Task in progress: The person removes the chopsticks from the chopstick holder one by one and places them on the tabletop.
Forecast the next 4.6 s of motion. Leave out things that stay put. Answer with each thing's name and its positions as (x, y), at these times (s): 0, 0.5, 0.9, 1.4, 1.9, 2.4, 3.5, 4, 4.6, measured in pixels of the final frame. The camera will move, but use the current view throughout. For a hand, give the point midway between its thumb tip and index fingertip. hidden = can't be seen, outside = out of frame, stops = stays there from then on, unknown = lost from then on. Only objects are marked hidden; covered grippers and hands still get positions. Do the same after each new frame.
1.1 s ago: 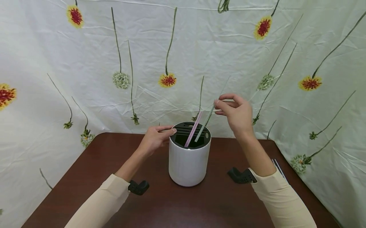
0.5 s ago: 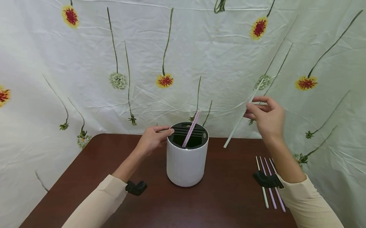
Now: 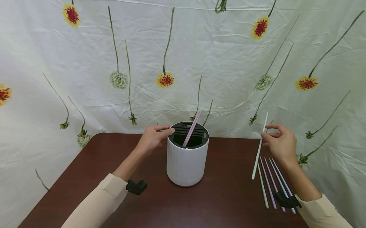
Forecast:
pale green chopstick: (260, 145) (263, 175) (262, 178) (259, 181) stops
pink chopstick: (191, 129) (191, 129) (191, 129) (191, 129) (191, 129) (191, 129) (200, 123) (241, 113) (256, 159)
right hand: (255, 129) (253, 155) (250, 160) (249, 164) (242, 155) (201, 128) (198, 113) (239, 103) (250, 142)

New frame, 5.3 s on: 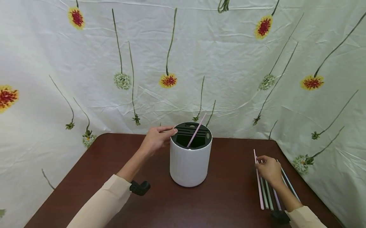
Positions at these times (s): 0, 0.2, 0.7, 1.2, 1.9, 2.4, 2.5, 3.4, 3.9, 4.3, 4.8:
pink chopstick: (197, 130) (197, 130) (197, 130) (197, 130) (197, 130) (198, 127) (205, 119) (251, 148) (253, 175) (251, 179) (249, 182)
right hand: (249, 161) (247, 163) (247, 161) (214, 132) (187, 133) (197, 117) (203, 111) (245, 133) (244, 158) (242, 163) (240, 166)

